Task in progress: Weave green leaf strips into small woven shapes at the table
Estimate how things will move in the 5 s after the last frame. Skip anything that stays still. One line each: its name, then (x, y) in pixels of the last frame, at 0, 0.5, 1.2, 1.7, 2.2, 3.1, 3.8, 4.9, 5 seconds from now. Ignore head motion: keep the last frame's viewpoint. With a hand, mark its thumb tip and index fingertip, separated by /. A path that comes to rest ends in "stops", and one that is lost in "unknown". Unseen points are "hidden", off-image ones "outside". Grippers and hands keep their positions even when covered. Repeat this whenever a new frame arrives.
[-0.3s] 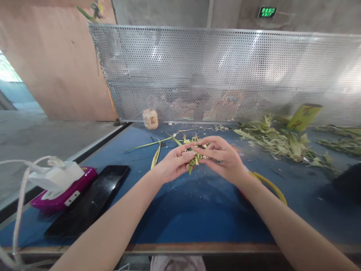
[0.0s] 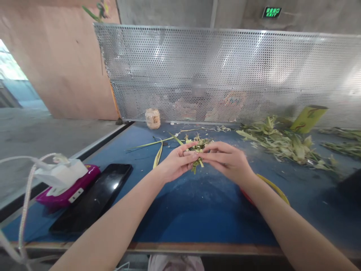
small woven leaf piece: (197, 160) (197, 161) (198, 152) (197, 151) (197, 149) (199, 149) (197, 146) hidden hidden
pale yellow-green leaf strip: (158, 155) (158, 155) (158, 155) (158, 155) (158, 155) (158, 155) (158, 155) (212, 146) (216, 142)
left hand: (198, 155)/(198, 143) (198, 157)/(198, 145) (199, 153)/(192, 139) (197, 148)/(181, 131) (195, 151)/(189, 134) (193, 149)/(184, 130) (191, 150)/(188, 139) (192, 153)/(193, 139) (196, 155)/(197, 141)
right hand: (208, 160)/(197, 157) (211, 163)/(197, 159) (202, 158)/(198, 138) (201, 155)/(196, 142) (200, 156)/(198, 142) (202, 153)/(201, 139) (204, 150)/(206, 141) (200, 153)/(200, 157) (201, 152)/(202, 157)

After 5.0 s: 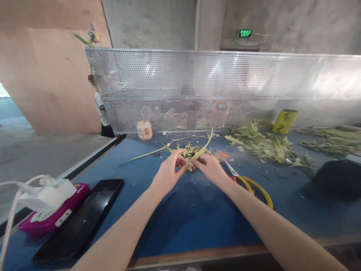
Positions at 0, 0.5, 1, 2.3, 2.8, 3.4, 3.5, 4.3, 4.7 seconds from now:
pale yellow-green leaf strip: (201, 151) (196, 153) (189, 152) (192, 169) (190, 165) (188, 156) (189, 154) (186, 152) (185, 154)
left hand: (185, 164)/(185, 151) (184, 158)/(176, 149) (182, 160)/(176, 153) (181, 160)/(177, 153) (186, 163)/(178, 145) (185, 161)/(177, 149) (184, 160)/(177, 149) (190, 166)/(181, 153) (187, 165)/(181, 152)
right hand: (190, 161)/(191, 166) (191, 158)/(193, 169) (199, 152)/(199, 154) (195, 160)/(201, 168) (192, 160)/(197, 168) (186, 168)/(190, 173) (186, 172)/(188, 176) (190, 165)/(191, 169) (190, 164)/(193, 164)

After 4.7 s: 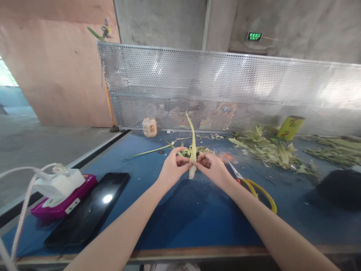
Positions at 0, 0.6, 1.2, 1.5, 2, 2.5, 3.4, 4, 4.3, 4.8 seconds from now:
pale yellow-green leaf strip: (193, 152) (192, 160) (196, 161) (199, 158) (199, 157) (200, 160) (198, 159) (200, 161) (200, 160) (200, 157)
left hand: (193, 163)/(187, 150) (193, 162)/(185, 142) (192, 161)/(192, 147) (191, 160)/(193, 154) (193, 161)/(187, 138) (194, 164)/(192, 141) (193, 162)/(193, 140) (197, 164)/(205, 152) (196, 161)/(203, 142) (197, 163)/(205, 143)
right hand: (196, 163)/(199, 163) (202, 159)/(198, 159) (201, 161)/(195, 158) (201, 162)/(193, 161) (200, 161)/(202, 168) (202, 164)/(208, 171) (200, 162)/(201, 169) (201, 164)/(205, 172) (199, 164)/(200, 171) (202, 162)/(201, 170)

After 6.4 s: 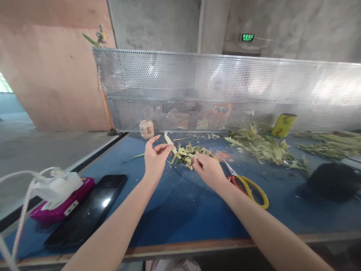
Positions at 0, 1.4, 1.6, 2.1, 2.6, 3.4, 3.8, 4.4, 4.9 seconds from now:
pale yellow-green leaf strip: (171, 146) (161, 150) (172, 153) (175, 157) (156, 139) (186, 158) (184, 167) (192, 181) (192, 181)
narrow yellow-green leaf strip: (187, 154) (231, 125) (193, 149) (192, 153) (189, 154) (192, 152) (193, 152) (187, 161) (182, 176)
long green leaf with white base: (139, 156) (139, 156) (139, 156) (139, 156) (139, 156) (139, 156) (139, 156) (139, 156) (156, 149)
left hand: (173, 145)/(160, 136) (155, 142)/(145, 139) (167, 143)/(158, 135) (175, 150)/(167, 137) (158, 143)/(148, 132) (188, 160)/(184, 141) (188, 161)/(184, 141) (185, 165)/(191, 146) (149, 156)/(150, 146)
right hand: (195, 160)/(195, 167) (248, 134)/(241, 138) (205, 147)/(200, 152) (203, 150)/(196, 150) (202, 151)/(196, 151) (196, 157)/(196, 161) (195, 160)/(195, 163) (197, 157)/(197, 158) (189, 177)/(192, 173)

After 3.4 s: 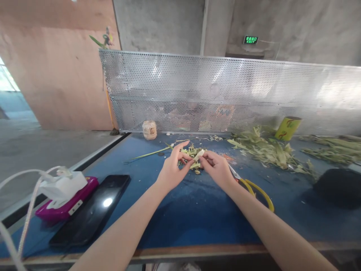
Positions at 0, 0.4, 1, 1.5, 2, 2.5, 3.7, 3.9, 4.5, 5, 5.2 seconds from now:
pale yellow-green leaf strip: (191, 160) (189, 169) (197, 185) stops
narrow yellow-green leaf strip: (199, 154) (200, 155) (195, 164) (185, 178) (191, 175) (200, 179) stops
long green leaf with white base: (152, 154) (152, 154) (152, 154) (159, 150) (149, 147) (149, 116) (191, 148) (173, 133) (189, 140) (189, 175) (188, 176)
left hand: (192, 162)/(188, 143) (192, 163)/(188, 143) (189, 167)/(195, 148) (152, 157)/(153, 147) (141, 146)/(146, 141) (143, 117)/(146, 108) (178, 153)/(176, 141) (168, 141)/(161, 132) (179, 151)/(184, 141) (186, 149)/(178, 139) (185, 150)/(178, 141)
right hand: (199, 159)/(199, 163) (198, 162)/(198, 165) (201, 159)/(200, 160) (192, 179)/(195, 175) (200, 182)/(204, 185) (198, 173)/(202, 179) (183, 156)/(180, 157) (172, 156)/(168, 156) (194, 130)/(189, 136) (183, 159)/(187, 168) (183, 161)/(185, 172)

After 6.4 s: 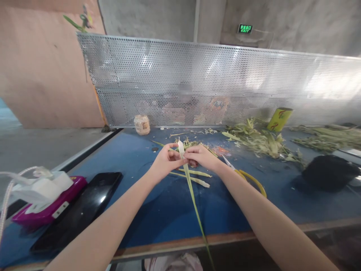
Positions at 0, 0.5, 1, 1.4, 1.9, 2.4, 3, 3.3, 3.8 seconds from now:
long green leaf with white base: (191, 190) (193, 192) (193, 193) (195, 194) (196, 195) (198, 192) (198, 195) (191, 199) (195, 183)
left hand: (188, 159)/(180, 147) (183, 154)/(178, 144) (184, 158)/(177, 146) (184, 160)/(178, 146) (183, 160)/(178, 146) (183, 156)/(178, 147) (182, 156)/(178, 143) (179, 157)/(176, 146) (175, 150)/(167, 141)
right hand: (184, 155)/(189, 162) (185, 158)/(189, 164) (187, 157)/(192, 163) (187, 161)/(194, 164) (186, 162)/(192, 164) (184, 154)/(187, 161) (187, 157)/(190, 163) (184, 159)/(188, 166) (182, 159)/(184, 163)

